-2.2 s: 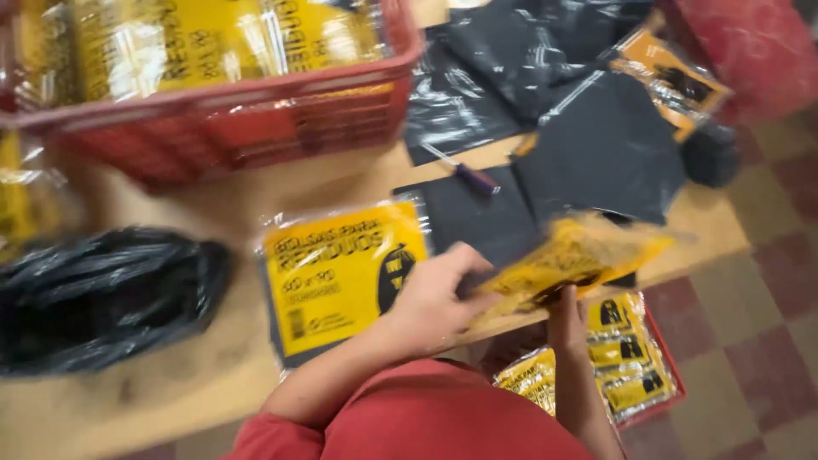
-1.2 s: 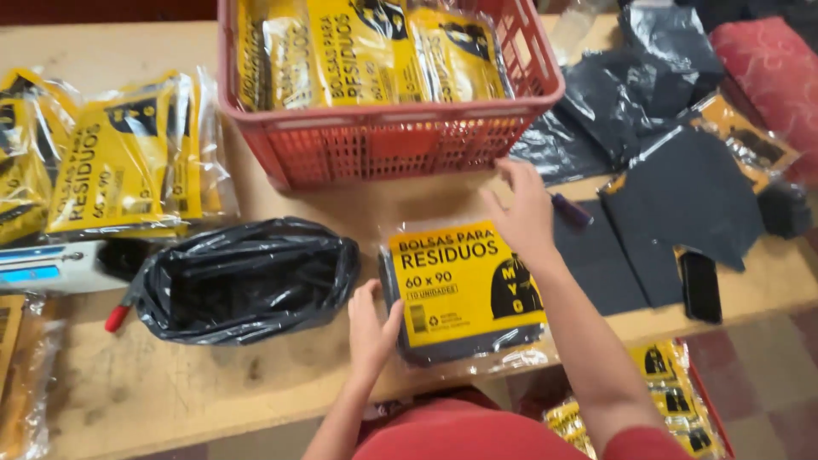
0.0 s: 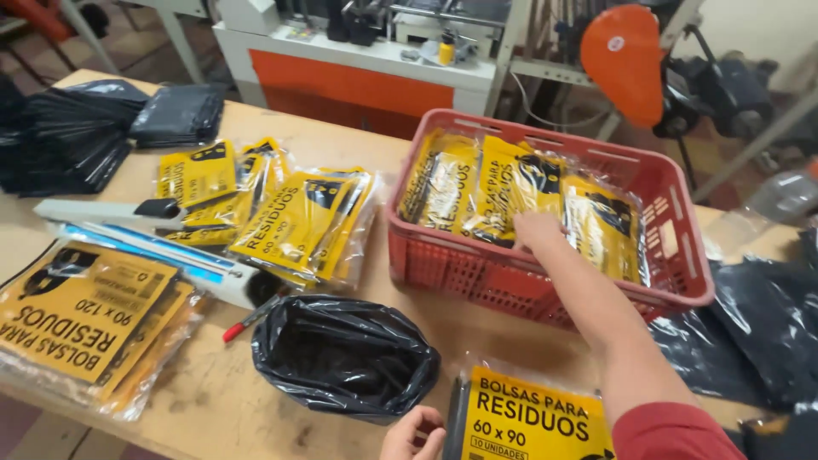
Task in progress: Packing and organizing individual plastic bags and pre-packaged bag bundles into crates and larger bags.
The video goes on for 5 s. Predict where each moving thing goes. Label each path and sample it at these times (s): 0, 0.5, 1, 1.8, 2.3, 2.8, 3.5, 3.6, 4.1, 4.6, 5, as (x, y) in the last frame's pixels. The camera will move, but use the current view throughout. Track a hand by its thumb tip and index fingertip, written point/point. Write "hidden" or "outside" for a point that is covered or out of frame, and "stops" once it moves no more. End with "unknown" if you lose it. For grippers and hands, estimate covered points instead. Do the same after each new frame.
yellow trash bag packet: (518, 189) (516, 170) (438, 265) (532, 421) outside outside outside outside hidden hidden hidden
left hand: (444, 430)/(442, 428) (442, 410)/(442, 404) (448, 264)/(428, 258) (437, 405)/(460, 401) outside (470, 459)/outside outside/(476, 449) outside/(474, 449) outside/(479, 448) outside/(477, 435) (482, 455)/(480, 430)
right hand: (519, 248)/(518, 220) (519, 195)/(529, 199) (432, 318)/(437, 310) (643, 442)/(640, 450) outside outside outside outside stops

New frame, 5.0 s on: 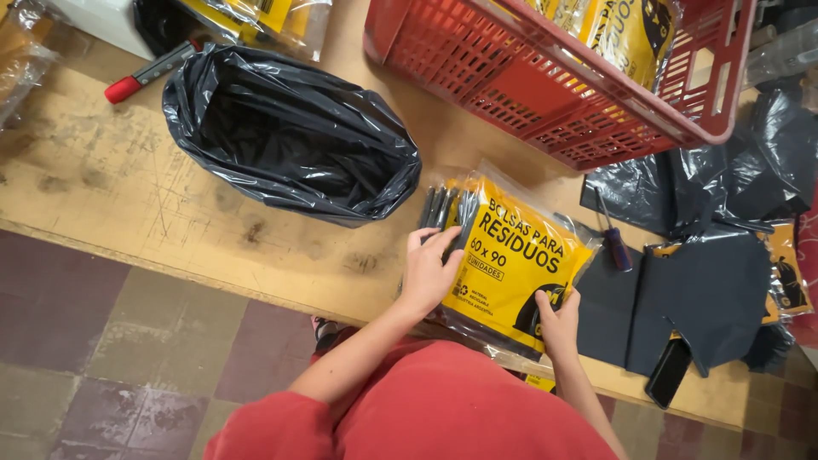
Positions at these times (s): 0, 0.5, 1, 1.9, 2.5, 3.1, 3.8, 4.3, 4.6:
stack of yellow trash bag packets: (509, 266) (507, 265) (509, 261) (510, 253) (515, 255) (516, 269) (527, 282) (516, 273) (540, 277)
left hand: (459, 253)/(459, 231) (461, 251)/(455, 235) (456, 249)/(447, 233) (456, 248)/(442, 236) (451, 248)/(417, 224) (453, 250)/(417, 237) (436, 331)/(401, 285) (446, 297)/(471, 281) (439, 289)/(403, 240)
right hand: (541, 289)/(564, 284) (543, 288)/(561, 284) (543, 286)/(560, 284) (544, 285)/(559, 281) (547, 275)/(565, 280) (527, 267)/(540, 255) (511, 228)/(535, 202) (457, 226)/(463, 196) (550, 255)/(582, 246)

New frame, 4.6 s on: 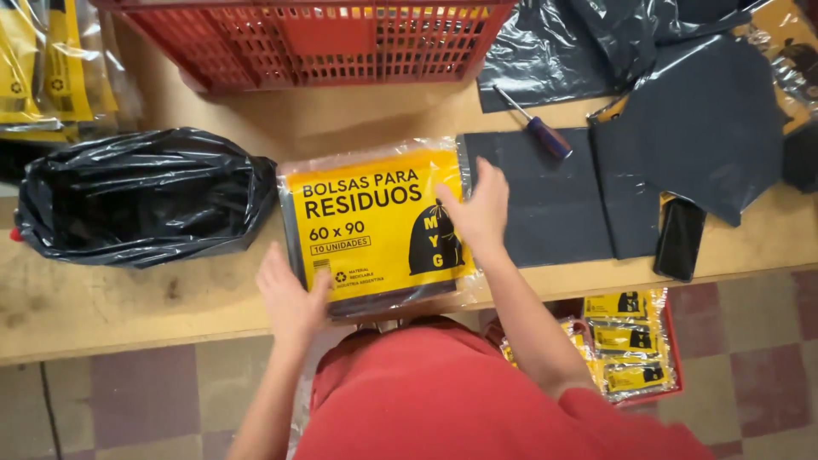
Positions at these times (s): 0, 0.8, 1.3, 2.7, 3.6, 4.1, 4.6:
stack of yellow trash bag packets: (377, 227) (385, 258) (383, 273) (129, 195) (173, 282) (236, 241) (206, 248)
open black plastic bag: (147, 198) (147, 198) (147, 198) (109, 241) (191, 287) (154, 220) (168, 223)
left hand: (334, 272)/(283, 243) (363, 251)/(345, 256) (349, 293)/(340, 277) (154, 314)/(133, 297) (116, 215)/(124, 216) (177, 246)/(140, 212) (165, 300)/(166, 322)
right hand: (426, 191)/(464, 165) (464, 220)/(461, 214) (430, 267)/(426, 249) (207, 185)/(232, 179) (251, 277)/(267, 253) (269, 240)/(288, 232) (231, 239)/(260, 232)

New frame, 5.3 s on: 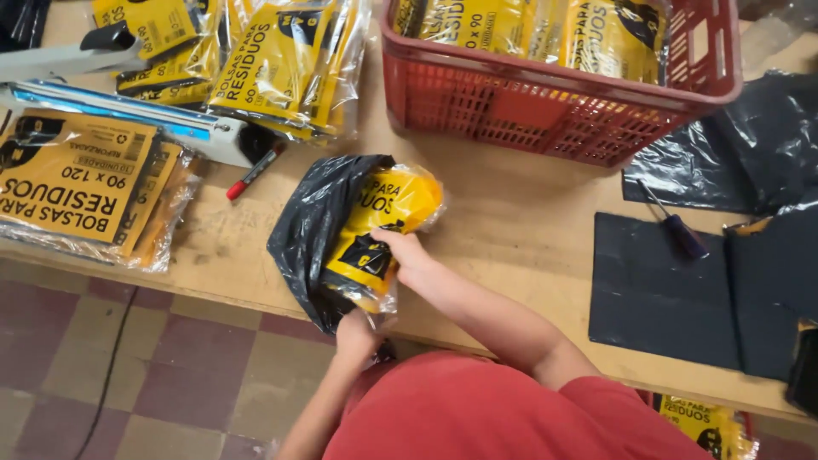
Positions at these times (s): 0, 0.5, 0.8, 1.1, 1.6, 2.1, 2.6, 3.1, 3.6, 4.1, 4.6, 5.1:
stack of yellow trash bag packets: (381, 233) (382, 236) (341, 216) (341, 216) (343, 200) (350, 219) (347, 176) (311, 160) (342, 172) stops
open black plastic bag: (317, 236) (310, 235) (327, 205) (325, 193) (353, 189) (353, 197) (344, 192) (295, 190) (322, 191) stops
red plastic crate: (556, 74) (556, 74) (556, 74) (556, 74) (556, 74) (556, 74) (556, 74) (556, 74) (551, 16) (536, 6) (561, 11) (550, 9)
yellow trash bag packet: hidden hidden hidden hidden hidden hidden hidden (621, 33) (621, 33) (608, 51) (615, 65) (653, 30)
left hand: (390, 312)/(376, 312) (359, 300)/(362, 291) (355, 289)/(341, 293) (367, 284)/(350, 289) (372, 229)/(376, 232) (405, 237)/(405, 225) (274, 217)/(259, 204) (199, 202)/(201, 202) (511, 73)/(506, 61) outside outside outside
right hand: (363, 227)/(381, 228) (391, 225)/(386, 218) (391, 147)/(403, 162) (347, 108)/(369, 134) (374, 213)/(380, 218) (369, 248)/(380, 253) (405, 176)/(430, 184) (397, 156)/(404, 164) (574, 95)/(593, 72) (628, 77)/(644, 86) (641, 71)/(649, 84) (628, 80)/(646, 84)

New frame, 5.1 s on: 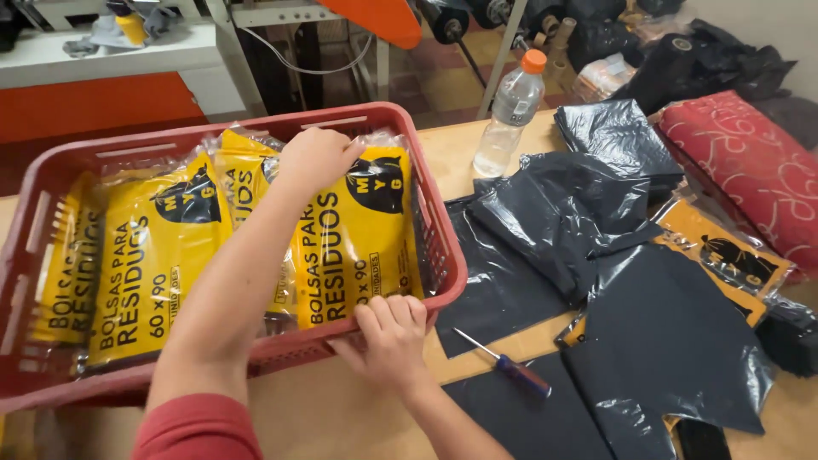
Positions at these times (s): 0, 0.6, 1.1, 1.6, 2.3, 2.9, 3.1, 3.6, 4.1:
red plastic crate: (230, 256) (239, 308) stops
yellow trash bag packet: (355, 236) (374, 358) (459, 420) (524, 455) (541, 457) outside outside outside outside
yellow trash bag packet: hidden hidden outside (511, 357) stops
loose bunch of yellow packets: hidden (69, 135) (327, 365) stops
left hand: (361, 142)/(346, 165) outside outside outside outside outside outside outside outside
right hand: (329, 335)/(360, 319) (420, 360)/(450, 304) outside outside outside/(618, 450) outside outside outside outside

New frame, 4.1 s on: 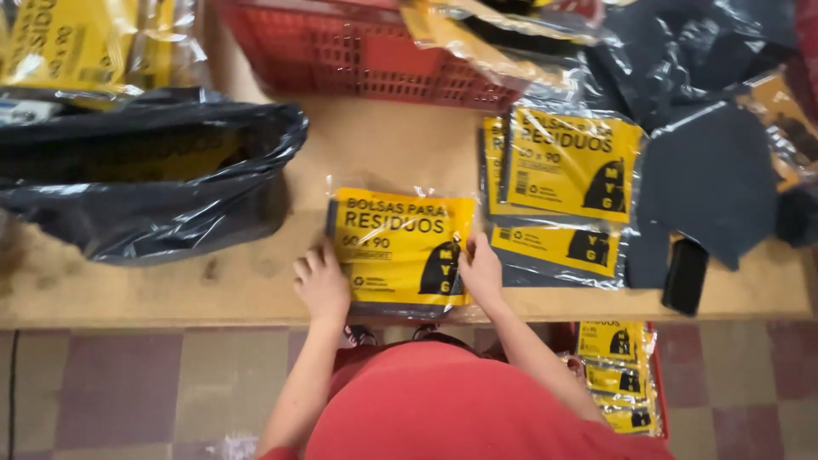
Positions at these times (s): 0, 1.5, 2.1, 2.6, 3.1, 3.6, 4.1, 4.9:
yellow trash bag packet: (569, 164) (558, 161) (578, 161) (411, 245) (401, 247) (392, 247) (392, 247) hidden
yellow trash bag packet: (556, 245) (556, 245) (556, 245) (556, 245) (557, 214) (571, 210) (464, 219) (397, 239)
loose bunch of yellow packets: (498, 38) (498, 38) (498, 38) (498, 38) (498, 38) (498, 38) (498, 38) (473, 15)
left hand: (329, 262)/(326, 238) (535, 166)/(509, 167) (606, 172)/(591, 152) (352, 240)/(342, 226) (386, 238)/(376, 215) (528, 196)/(512, 192) (401, 223)/(396, 219) (315, 249)/(299, 234)
right hand: (466, 252)/(470, 245) (622, 150)/(617, 137) (559, 168)/(553, 162) (459, 245)/(467, 232) (496, 243)/(517, 230) (546, 249)/(569, 233) (515, 240)/(517, 236) outside

